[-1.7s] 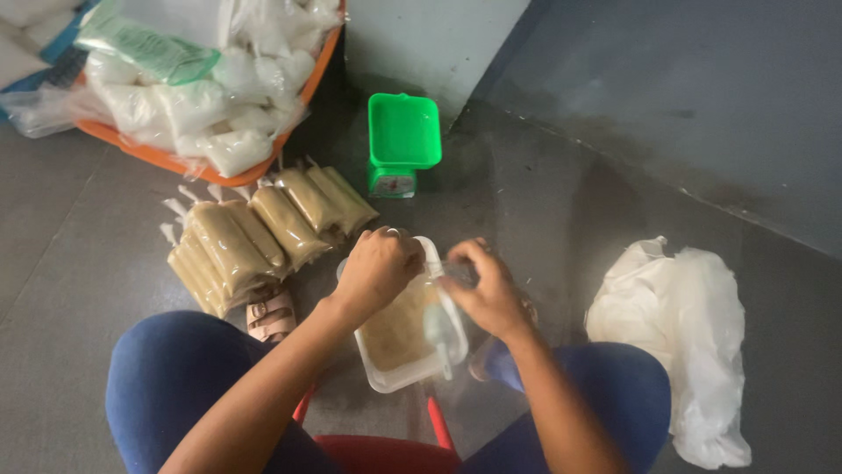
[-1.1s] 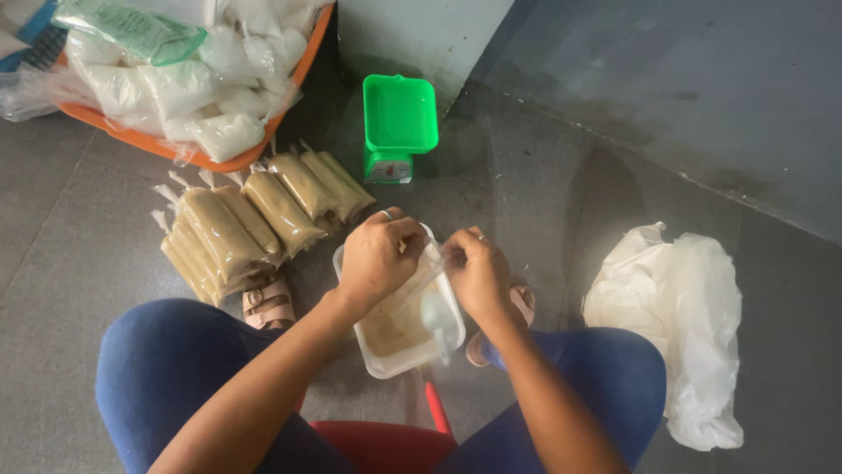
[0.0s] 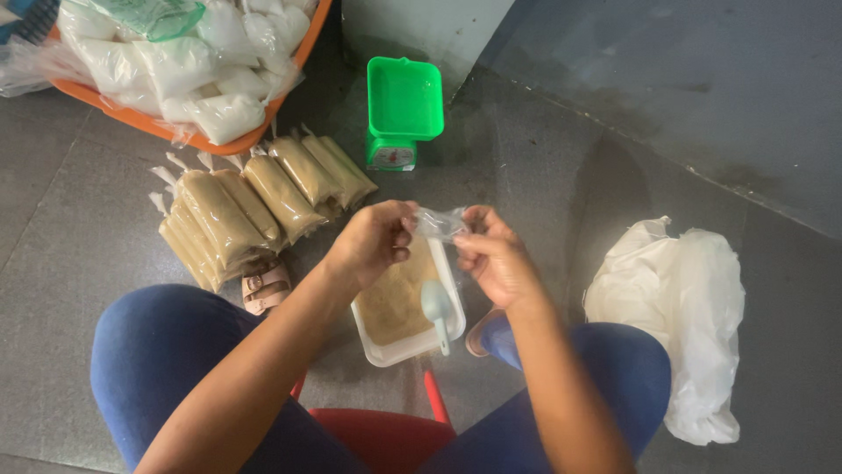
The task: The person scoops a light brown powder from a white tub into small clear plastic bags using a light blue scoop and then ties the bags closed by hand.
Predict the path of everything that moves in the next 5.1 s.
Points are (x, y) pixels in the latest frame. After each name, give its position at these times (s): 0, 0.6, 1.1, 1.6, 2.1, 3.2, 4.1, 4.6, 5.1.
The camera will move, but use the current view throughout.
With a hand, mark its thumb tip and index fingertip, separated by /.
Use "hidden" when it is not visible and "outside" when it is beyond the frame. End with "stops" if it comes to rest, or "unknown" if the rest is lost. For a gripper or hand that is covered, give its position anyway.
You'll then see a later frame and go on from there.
small clear plastic bag: (438, 224) (425, 223) (434, 205) (430, 213) (350, 216) (363, 261) (358, 250) (390, 256) (384, 247)
light blue scoop: (435, 307) (435, 307) (435, 307) (435, 307) (445, 292) (418, 263) (404, 261) (399, 254) (439, 290)
left hand: (411, 218)/(412, 218) (404, 220)/(403, 192) (412, 217)/(410, 221) (397, 205)/(400, 205) (355, 211)/(350, 212) (371, 258)/(368, 262) (389, 257)/(389, 257) (393, 249)/(393, 251) (378, 235)/(376, 237)
right hand: (467, 238)/(469, 221) (455, 237)/(441, 228) (427, 238)/(428, 228) (439, 236)/(433, 217) (447, 313)/(449, 308) (431, 289)/(427, 288) (422, 268)/(422, 261) (415, 250)/(418, 257) (457, 299)/(460, 287)

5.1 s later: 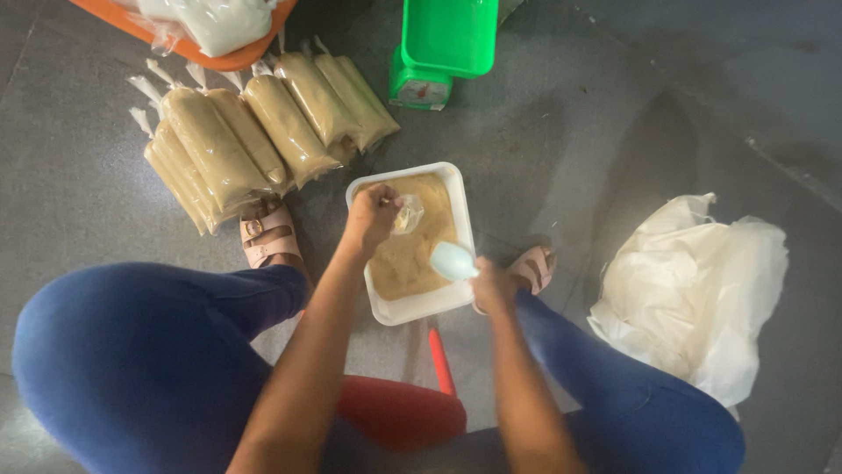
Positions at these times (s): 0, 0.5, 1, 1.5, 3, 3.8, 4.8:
small clear plastic bag: (405, 215) (394, 218) (405, 220) (398, 222) (405, 220) (398, 208) (383, 200)
light blue scoop: (454, 262) (420, 219) (452, 237) (435, 237) (426, 282) (430, 263) (425, 227)
left hand: (400, 200)/(397, 201) (390, 213)/(392, 212) (401, 209)/(402, 210) (400, 212)/(400, 208) (400, 212)/(402, 214) (410, 209)/(412, 211) (412, 209)/(412, 210)
right hand: (471, 274)/(476, 261) (427, 252)/(433, 241) (467, 267)/(469, 255) (462, 260)/(464, 237) (436, 293)/(436, 281) (455, 288)/(450, 273) (450, 239)/(450, 236)

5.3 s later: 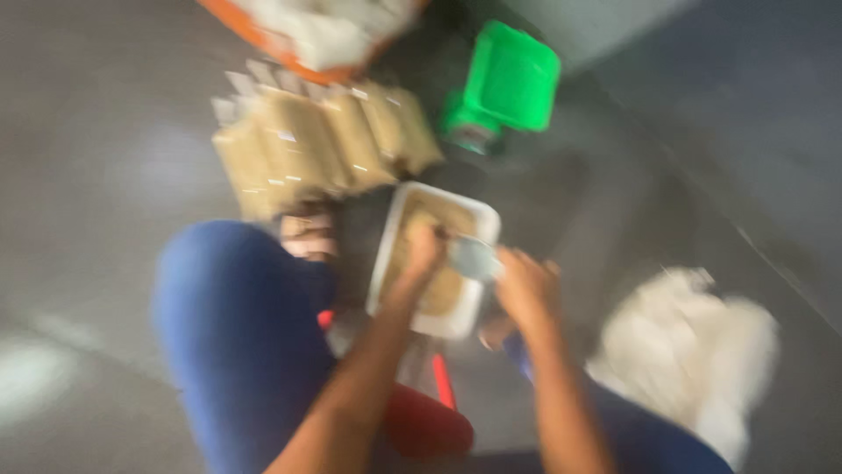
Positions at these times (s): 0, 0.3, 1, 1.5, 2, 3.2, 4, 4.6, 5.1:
small clear plastic bag: (424, 226) (423, 241) (435, 250) (440, 236) (439, 241) (405, 243) (446, 258) (438, 255) (435, 252)
light blue scoop: (474, 258) (515, 262) (469, 264) (460, 246) (445, 249) (468, 281) (471, 267) (503, 304) (445, 283)
left hand: (451, 240)/(447, 241) (477, 239)/(468, 241) (440, 246)/(437, 253) (442, 232)/(443, 239) (438, 239)/(437, 244) (453, 247)/(455, 244) (455, 247)/(459, 245) (430, 241)/(435, 240) (424, 241)/(422, 242)
right hand: (505, 276)/(499, 257) (485, 258)/(481, 244) (492, 280)/(491, 272) (448, 273)/(459, 261) (438, 271)/(438, 261) (498, 310)/(491, 291) (502, 275)/(499, 277) (521, 334)/(522, 324) (443, 297)/(451, 299)

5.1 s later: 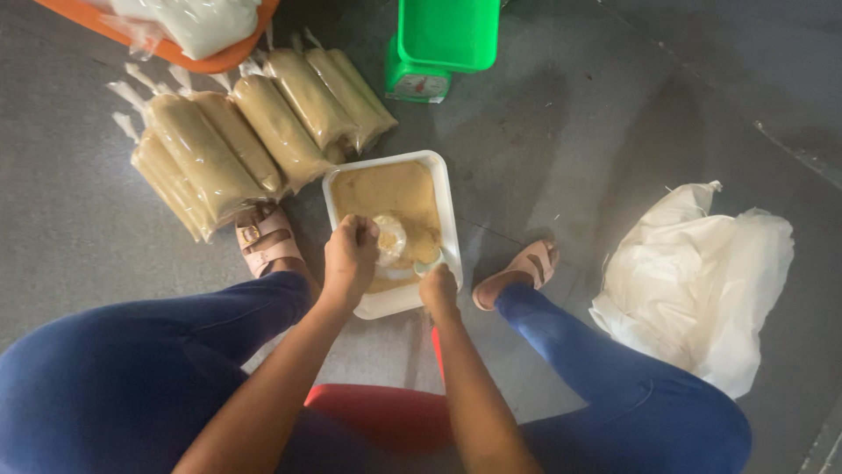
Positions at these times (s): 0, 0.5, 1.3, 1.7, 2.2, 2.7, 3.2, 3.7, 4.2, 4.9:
light blue scoop: (425, 255) (424, 199) (441, 201) (444, 241) (426, 239) (419, 238) (439, 251) (419, 262) (448, 239) (419, 238)
left hand: (371, 230)/(370, 231) (379, 229)/(380, 232) (382, 223)/(381, 223) (392, 221)/(393, 218) (396, 226)/(398, 222) (394, 220)/(395, 218) (390, 218)/(390, 218) (390, 216)/(389, 215) (401, 224)/(403, 219) (394, 221)/(397, 217)
right hand: (425, 271)/(435, 270) (421, 222)/(428, 210) (443, 237)/(453, 222) (464, 276)/(475, 246) (449, 259)/(452, 243) (444, 267)/(440, 255) (457, 262)/(457, 258) (444, 283)/(448, 260) (474, 275)/(482, 246) (432, 263)/(437, 261)

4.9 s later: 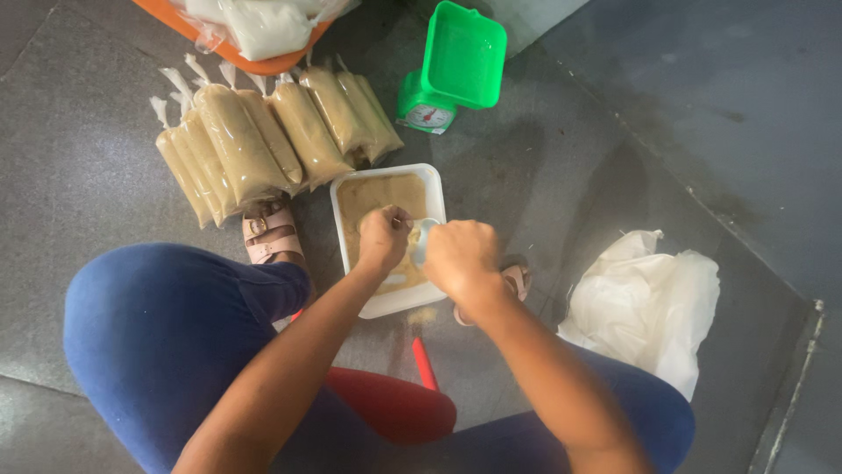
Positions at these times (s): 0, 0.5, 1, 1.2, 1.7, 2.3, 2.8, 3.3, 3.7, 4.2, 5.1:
small clear plastic bag: (408, 237) (410, 249) (423, 286) (438, 298) (437, 298) (424, 309) (433, 303) (443, 328) (463, 342) (477, 306) (506, 354)
light blue scoop: (425, 241) (398, 315) stops
left hand: (404, 223)/(407, 220) (405, 229)/(409, 228) (418, 278)/(400, 258) (416, 278)/(411, 271) (418, 281)/(414, 276) (416, 306)/(413, 300) (415, 290)/(405, 286) (447, 334)/(458, 276) (493, 283)/(497, 291) (551, 204)/(528, 244) (608, 256)/(593, 286)
right hand: (442, 256)/(446, 256) (433, 261)/(437, 246) (442, 273)/(451, 276) (460, 286)/(469, 292) (466, 280)/(469, 281) (430, 287)/(433, 280) (454, 286)/(457, 282) (465, 336)/(461, 331) (515, 387)/(563, 300) (427, 364)/(492, 282) (464, 416)/(479, 334)

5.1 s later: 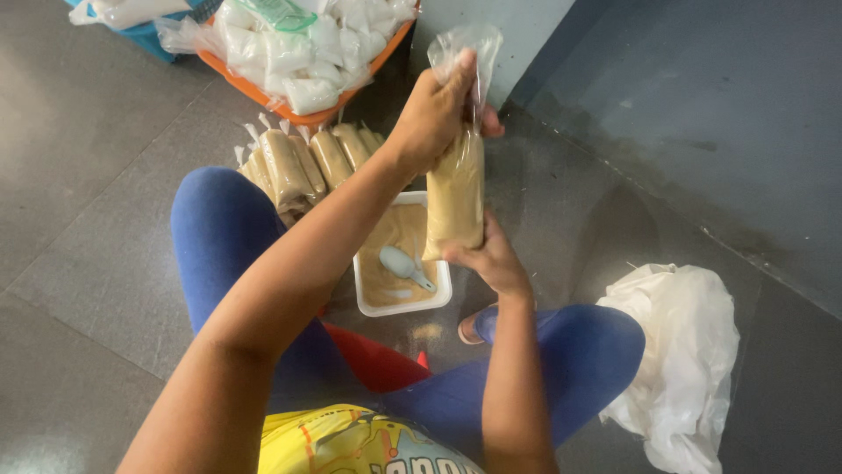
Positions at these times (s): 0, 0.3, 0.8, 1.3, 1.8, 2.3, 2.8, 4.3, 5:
small clear plastic bag: (457, 178) (461, 194) (461, 217) (477, 213) (447, 225) (455, 253) (442, 257) (498, 298) (527, 250)
left hand: (473, 57)/(490, 104) (510, 125)/(516, 147) (501, 191)/(519, 138) (502, 181)/(497, 175) (481, 242)/(487, 200) (492, 225)/(495, 201) (486, 235)/(482, 240) (523, 288)/(527, 285) (586, 235)/(582, 234)
right hand: (440, 251)/(453, 202) (445, 248)/(470, 189) (501, 185)/(508, 189) (497, 198)/(505, 180) (451, 198)/(444, 197) (454, 204)/(452, 205) (502, 195)/(494, 188) (546, 246)/(539, 251) (564, 218)/(556, 221)

